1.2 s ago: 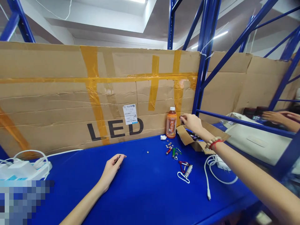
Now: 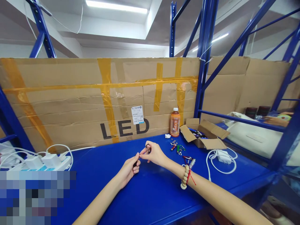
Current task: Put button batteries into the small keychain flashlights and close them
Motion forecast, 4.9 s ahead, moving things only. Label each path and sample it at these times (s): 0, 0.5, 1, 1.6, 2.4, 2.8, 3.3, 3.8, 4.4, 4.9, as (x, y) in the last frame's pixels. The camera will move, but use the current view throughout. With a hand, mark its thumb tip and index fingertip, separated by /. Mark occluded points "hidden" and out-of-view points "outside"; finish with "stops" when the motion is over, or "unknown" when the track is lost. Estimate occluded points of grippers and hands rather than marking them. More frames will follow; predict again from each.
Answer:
black mini flashlight body: (135, 164) (134, 163) (131, 159) (129, 155) (127, 157) (127, 157) (127, 156) (129, 156) (129, 157) (131, 159)
flashlight cap with dark carabiner: hidden (194, 127) (150, 141) (138, 154) (136, 157) (136, 159) (138, 157) (138, 157) (140, 156) (142, 161)
left hand: (142, 152)/(141, 158) (139, 150)/(139, 157) (138, 150)/(137, 160) (138, 151)/(132, 156) (136, 152)/(130, 156) (137, 154)/(129, 156) (137, 152)/(131, 156) (137, 151)/(135, 156) (137, 153)/(131, 157) (139, 156)/(134, 160)
right hand: (139, 156)/(147, 150) (191, 127)/(193, 125) (152, 134)/(154, 140) (139, 149)/(140, 155) (139, 153)/(137, 153) (136, 157)/(135, 153) (138, 154)/(136, 153) (139, 155)/(141, 152) (138, 158)/(135, 154) (137, 163)/(138, 167)

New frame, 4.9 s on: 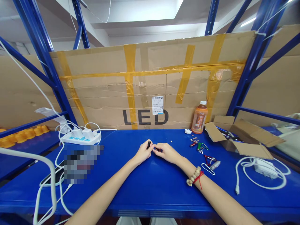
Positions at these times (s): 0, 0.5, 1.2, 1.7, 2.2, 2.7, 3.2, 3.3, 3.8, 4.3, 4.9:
flashlight cap with dark carabiner: (158, 149) (158, 149) (158, 149) (158, 148) (158, 143) (158, 145) (161, 146) (160, 146) (157, 147) stops
left hand: (156, 144)/(151, 147) (157, 145)/(151, 147) (156, 143)/(150, 146) (156, 143)/(150, 146) (156, 143)/(150, 144) (159, 148)/(150, 145) (155, 141)/(147, 142) stops
right hand: (154, 150)/(155, 154) (154, 150)/(155, 154) (154, 150)/(153, 152) (154, 148)/(153, 149) (156, 142)/(153, 144) (157, 142)/(152, 141) (160, 144)/(157, 142) (159, 142)/(155, 140) (154, 143)/(152, 143) stops

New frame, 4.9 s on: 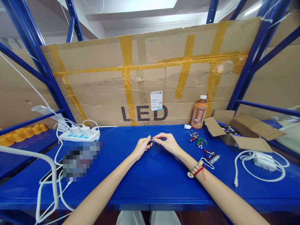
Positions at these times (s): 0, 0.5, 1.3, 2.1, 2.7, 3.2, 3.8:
left hand: (153, 135)/(151, 145) (155, 137)/(155, 145) (155, 142)/(158, 143) (156, 144)/(160, 144) (157, 143)/(160, 145) (157, 146)/(160, 148) (155, 146)/(155, 148)
right hand: (154, 139)/(153, 139) (155, 141)/(154, 140) (156, 139)/(155, 140) (156, 144)/(162, 146) (157, 145)/(157, 144) (157, 146)/(158, 148) (157, 146)/(159, 147)

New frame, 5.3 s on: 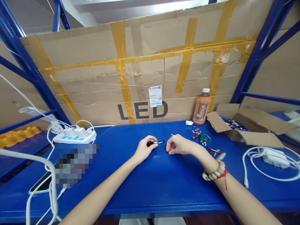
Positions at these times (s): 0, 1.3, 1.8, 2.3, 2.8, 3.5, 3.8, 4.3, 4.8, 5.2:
black mini flashlight body: (150, 144) (152, 143) (152, 143) (142, 136) (142, 137) (143, 137) (143, 137) (143, 137) (149, 139) (149, 140)
left hand: (158, 144)/(157, 141) (160, 146)/(157, 141) (160, 147)/(157, 141) (150, 135)/(147, 134) (148, 134)/(147, 132) (149, 132)/(150, 134) (150, 133)/(151, 134) (150, 133)/(151, 134) (152, 135)/(154, 137) (156, 137)/(156, 139)
right hand: (170, 154)/(168, 153) (158, 142)/(156, 141) (157, 140)/(155, 139) (156, 141)/(153, 139) (147, 157)/(143, 158) (148, 156)/(147, 153) (148, 156)/(150, 153) (147, 155)/(150, 152) (155, 136)/(152, 136) (156, 134)/(153, 133)

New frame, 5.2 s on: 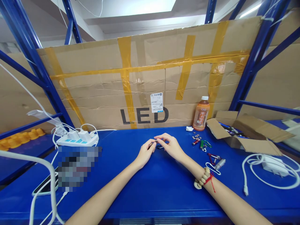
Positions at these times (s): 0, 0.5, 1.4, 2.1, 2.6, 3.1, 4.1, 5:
left hand: (157, 142)/(158, 144) (158, 143)/(159, 143) (158, 144)/(160, 143) (157, 144)/(160, 143) (157, 144)/(159, 145) (157, 148)/(156, 150) (156, 144)/(158, 142) (159, 148)/(160, 149)
right hand: (158, 139)/(154, 138) (158, 141)/(155, 140) (158, 143)/(159, 141) (158, 144)/(159, 143) (158, 145)/(158, 143) (158, 147)/(158, 147) (157, 142)/(159, 144) (160, 147)/(163, 148)

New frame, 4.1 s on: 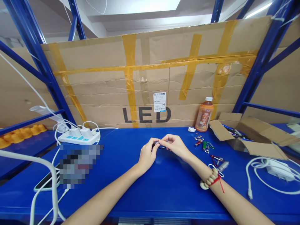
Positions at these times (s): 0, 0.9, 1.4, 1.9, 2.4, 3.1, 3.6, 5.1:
black mini flashlight body: (154, 146) (158, 148) (157, 148) (158, 147) (158, 145) (159, 148) (157, 152) (157, 150)
left hand: (158, 143)/(160, 142) (161, 148)/(162, 149) (160, 148)/(160, 151) (161, 148)/(164, 146) (159, 146)/(163, 145) (162, 145)/(162, 152) (160, 152)/(159, 153) (160, 151)/(164, 148)
right hand: (159, 141)/(161, 143) (163, 147)/(165, 148) (161, 148)/(164, 150) (161, 145)/(165, 150) (159, 143)/(163, 148) (160, 147)/(158, 145) (160, 151)/(159, 150) (159, 145)/(165, 151)

